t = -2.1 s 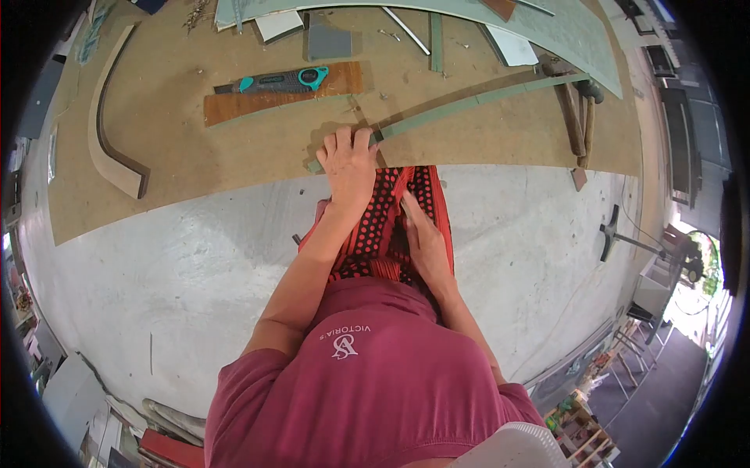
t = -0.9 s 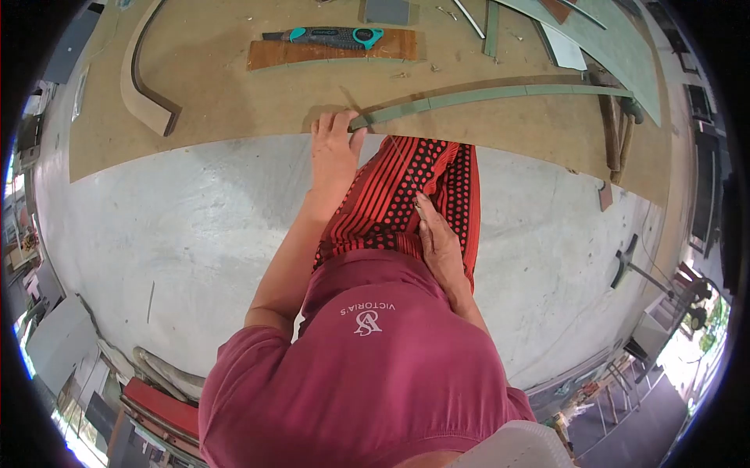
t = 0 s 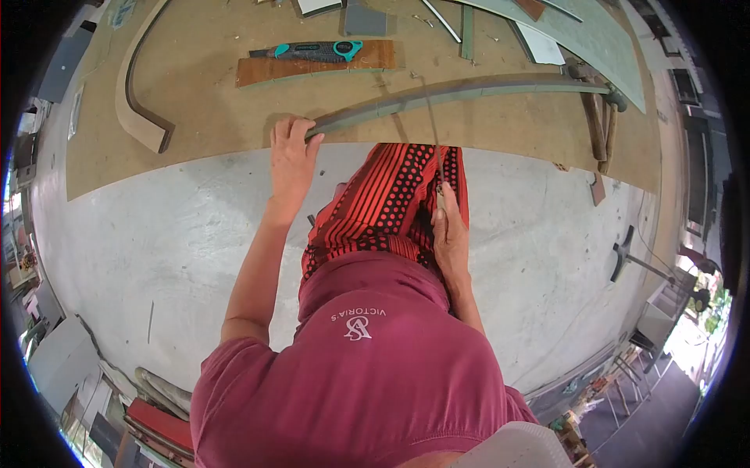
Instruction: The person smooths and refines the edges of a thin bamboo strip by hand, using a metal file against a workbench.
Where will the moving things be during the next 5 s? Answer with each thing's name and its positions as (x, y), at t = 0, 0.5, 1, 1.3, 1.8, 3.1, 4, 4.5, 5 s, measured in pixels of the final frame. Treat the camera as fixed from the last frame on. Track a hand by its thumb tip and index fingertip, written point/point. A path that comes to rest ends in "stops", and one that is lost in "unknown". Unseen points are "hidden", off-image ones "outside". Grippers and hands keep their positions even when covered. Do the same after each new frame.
long thin green and gray strip: (451, 92) (476, 96) (479, 97) (479, 98) (476, 98) (491, 93) (486, 95) (428, 97) (433, 95)
thin metal file blade with handle: (438, 152) (400, 169) (388, 176) (383, 173) (373, 160) (436, 166) (484, 177) (478, 154) (446, 155)
left hand: (318, 137)/(311, 123) (356, 132)/(348, 116) (351, 137)/(345, 121) (352, 138)/(346, 120) (351, 138)/(345, 119) (412, 119)/(410, 104) (401, 120)/(400, 103) (383, 118)/(376, 86) (429, 105)/(431, 87)
right hand: (440, 210)/(445, 186) (415, 217)/(416, 189) (403, 224)/(402, 195) (399, 223)/(397, 193) (395, 210)/(394, 179) (443, 218)/(445, 191) (477, 226)/(486, 203) (470, 207)/(480, 182) (451, 204)/(458, 176)

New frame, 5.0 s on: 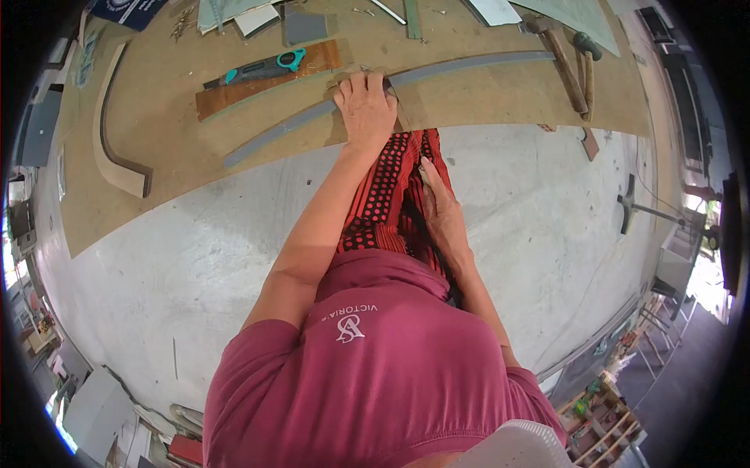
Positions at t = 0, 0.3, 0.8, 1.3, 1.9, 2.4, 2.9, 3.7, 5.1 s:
long thin green and gray strip: (384, 83) (388, 82) (390, 80) (389, 81) (368, 95) (373, 94) (374, 94) (374, 95) (343, 102)
thin metal file blade with handle: (410, 140) (415, 137) (407, 117) (403, 107) (462, 137) (441, 137) (441, 133) (431, 98) (493, 142)
left hand: (383, 94)/(381, 76) (385, 94)/(381, 76) (383, 94)/(379, 77) (383, 95)/(380, 77) (341, 113)/(337, 93) (417, 88)/(413, 76) (416, 87)/(413, 76) (418, 89)/(413, 78) (436, 87)/(435, 74)
right hand: (426, 189)/(426, 159) (429, 186)/(430, 155) (424, 171)/(425, 141) (422, 156)/(421, 127) (467, 188)/(474, 163) (448, 190)/(450, 163) (449, 186)/(451, 159) (440, 150)/(442, 125) (484, 192)/(493, 169)

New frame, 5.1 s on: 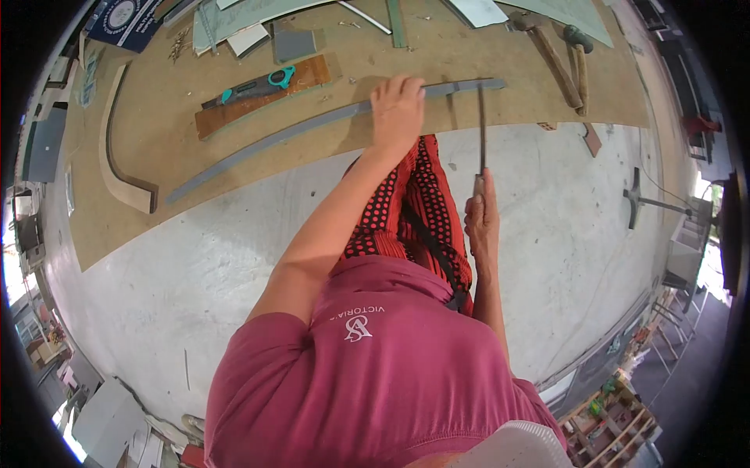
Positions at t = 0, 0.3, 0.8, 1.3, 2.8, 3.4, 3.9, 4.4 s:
thin metal file blade with handle: (483, 145) (455, 147) (449, 126) (443, 109) (499, 154) (451, 156) (480, 139) (497, 130)
left hand: (422, 94)/(420, 82) (432, 93)/(429, 84) (433, 94)/(428, 85) (432, 96)/(428, 85) (310, 126)/(303, 113) (315, 143)/(309, 128) (370, 118)/(357, 94) (459, 86)/(451, 84)
right hand: (477, 195)/(485, 171) (459, 198)/(464, 172) (455, 176)/(460, 151) (450, 169)/(453, 141) (487, 203)/(498, 184) (455, 206)/(461, 179) (472, 192)/(480, 170) (499, 176)/(503, 156)

